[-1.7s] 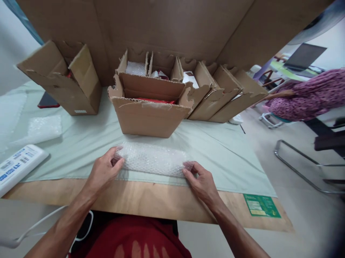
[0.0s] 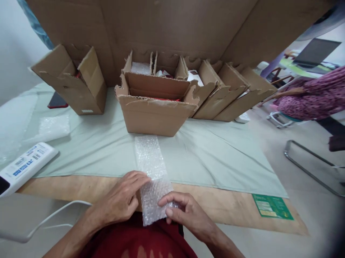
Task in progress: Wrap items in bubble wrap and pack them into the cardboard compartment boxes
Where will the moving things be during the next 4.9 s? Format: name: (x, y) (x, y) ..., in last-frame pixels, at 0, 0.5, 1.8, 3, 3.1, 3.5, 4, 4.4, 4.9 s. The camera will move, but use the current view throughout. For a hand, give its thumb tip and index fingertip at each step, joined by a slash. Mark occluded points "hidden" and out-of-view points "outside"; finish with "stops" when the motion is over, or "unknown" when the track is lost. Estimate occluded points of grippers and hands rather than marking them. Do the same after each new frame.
bubble wrap sheet: (153, 179) (149, 159) (148, 157) (174, 156) (217, 102) (148, 61) (135, 107) (131, 96) (131, 96)
cardboard box with red packets: (156, 108) (156, 108) (156, 108) (156, 108) (156, 108) (157, 105) (154, 100) (152, 97) (158, 106)
left hand: (132, 196)/(153, 182) (142, 170)/(141, 154) (135, 166)/(129, 155) (147, 163)/(148, 143) (138, 134)/(138, 113) (128, 113)/(137, 111) (126, 114)/(137, 111) (123, 116)/(107, 94) (139, 114)/(134, 103)
right hand: (164, 209)/(159, 206) (163, 179)/(157, 166) (158, 168)/(153, 166) (189, 154)/(189, 151) (213, 122)/(218, 116) (165, 65)/(158, 69) (138, 104)/(137, 110) (180, 81)/(173, 79) (177, 115)/(178, 111)

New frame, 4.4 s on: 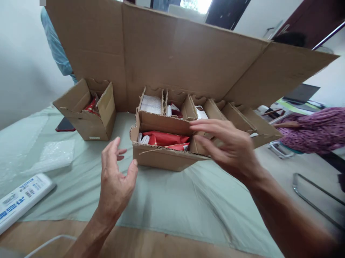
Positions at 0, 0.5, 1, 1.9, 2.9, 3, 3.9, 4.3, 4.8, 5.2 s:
cardboard box with red packets: (166, 145) (168, 147) (145, 141) (111, 164) (116, 125) (119, 118) (119, 107) stops
cardboard box with red and white packets: (89, 111) (89, 111) (89, 111) (89, 111) (89, 111) (89, 111) (85, 110) (74, 149) (146, 178) (151, 151)
left hand: (133, 158)/(120, 136) (149, 155)/(144, 141) (105, 166)/(95, 137) unknown
right hand: (196, 136)/(188, 131) (187, 158)/(186, 150) (192, 166)/(188, 148) (148, 163)/(144, 140) (137, 153)/(134, 147) (135, 154)/(133, 148) (92, 117)/(88, 114) (119, 158)/(108, 160) (195, 202)/(191, 176) (176, 173)/(176, 160)

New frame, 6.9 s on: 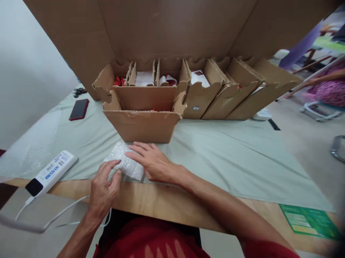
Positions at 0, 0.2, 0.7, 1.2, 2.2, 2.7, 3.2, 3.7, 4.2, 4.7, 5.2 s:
bubble wrap sheet: (127, 161) (132, 161) (146, 165) (150, 167) (155, 174) (153, 174) (152, 167) (154, 164) (152, 168) (157, 190) (153, 188)
left hand: (119, 169)/(121, 163) (122, 163)/(120, 155) (125, 165)/(119, 153) (122, 175)/(126, 175) (147, 173)/(144, 156) (136, 182)/(134, 162) (125, 196)/(128, 165) (130, 161)/(131, 159) (125, 165)/(126, 168) (133, 163)/(132, 160) (142, 156)/(145, 152)
right hand: (146, 165)/(128, 157) (147, 165)/(142, 168) (169, 165)/(168, 154) (180, 188)/(177, 188) (167, 170)/(166, 153) (194, 186)/(183, 173) (182, 178)/(177, 181) (176, 158)/(176, 159) (173, 164)/(173, 162) (173, 208)/(167, 187) (158, 223)/(154, 215)

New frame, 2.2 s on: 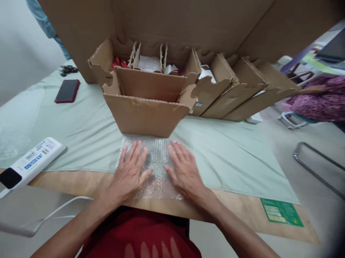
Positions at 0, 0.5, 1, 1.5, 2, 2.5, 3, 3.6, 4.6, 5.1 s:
bubble wrap sheet: (153, 168) (150, 168) (152, 162) (152, 158) (150, 162) (154, 184) (150, 183) (149, 165) (144, 167) (144, 165)
left hand: (145, 167)/(142, 149) (133, 176)/(132, 155) (124, 191)/(126, 158) (128, 154)/(128, 152) (122, 158)/(123, 161) (130, 156)/(129, 152) (141, 149)/(145, 146) (138, 179)/(144, 175) (135, 173)/(138, 168) (129, 175)/(124, 161)
right hand: (166, 165)/(166, 148) (191, 181)/(181, 169) (182, 174)/(177, 177) (175, 154)/(175, 155) (173, 159)/(173, 157) (170, 203)/(165, 182) (156, 217)/(151, 209) (171, 203)/(165, 173) (158, 172)/(152, 166) (155, 167)/(150, 165)

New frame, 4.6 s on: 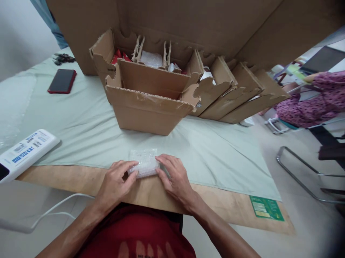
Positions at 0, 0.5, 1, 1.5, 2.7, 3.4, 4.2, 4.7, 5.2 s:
cardboard box with red and white packets: (150, 100) (150, 100) (150, 100) (150, 100) (154, 92) (151, 102) (178, 115) (102, 115) (85, 90)
bubble wrap sheet: (144, 163) (144, 162) (150, 167) (186, 147) hidden (89, 51) stops
left hand: (135, 169)/(138, 164) (130, 170)/(124, 157) (144, 169)/(138, 145) (142, 122)/(136, 85) (125, 103)/(133, 95) (132, 97)/(128, 85) (128, 121)/(124, 99) (57, 104)/(38, 87) (51, 93)/(59, 88)
right hand: (159, 169)/(153, 162) (155, 164)/(150, 161) (155, 173)/(153, 154) (199, 128)/(195, 130) (166, 100)/(166, 104) (177, 107)/(183, 90) (206, 142)/(230, 108) (144, 148)/(153, 120) (107, 123)/(106, 107)

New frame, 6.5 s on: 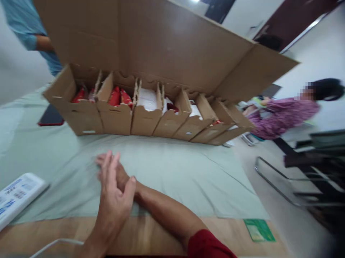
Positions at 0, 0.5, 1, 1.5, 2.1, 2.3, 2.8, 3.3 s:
cardboard box with white packets: (235, 125) (235, 125) (235, 125) (241, 140) (242, 149) (243, 146) (240, 131) (238, 133)
left hand: (131, 174)/(119, 152) (170, 173)/(165, 157) (167, 179)/(169, 171) (167, 180)/(169, 172) (166, 180)/(168, 172) (166, 180)/(168, 173) (167, 181)/(169, 174) (167, 182)/(170, 176)

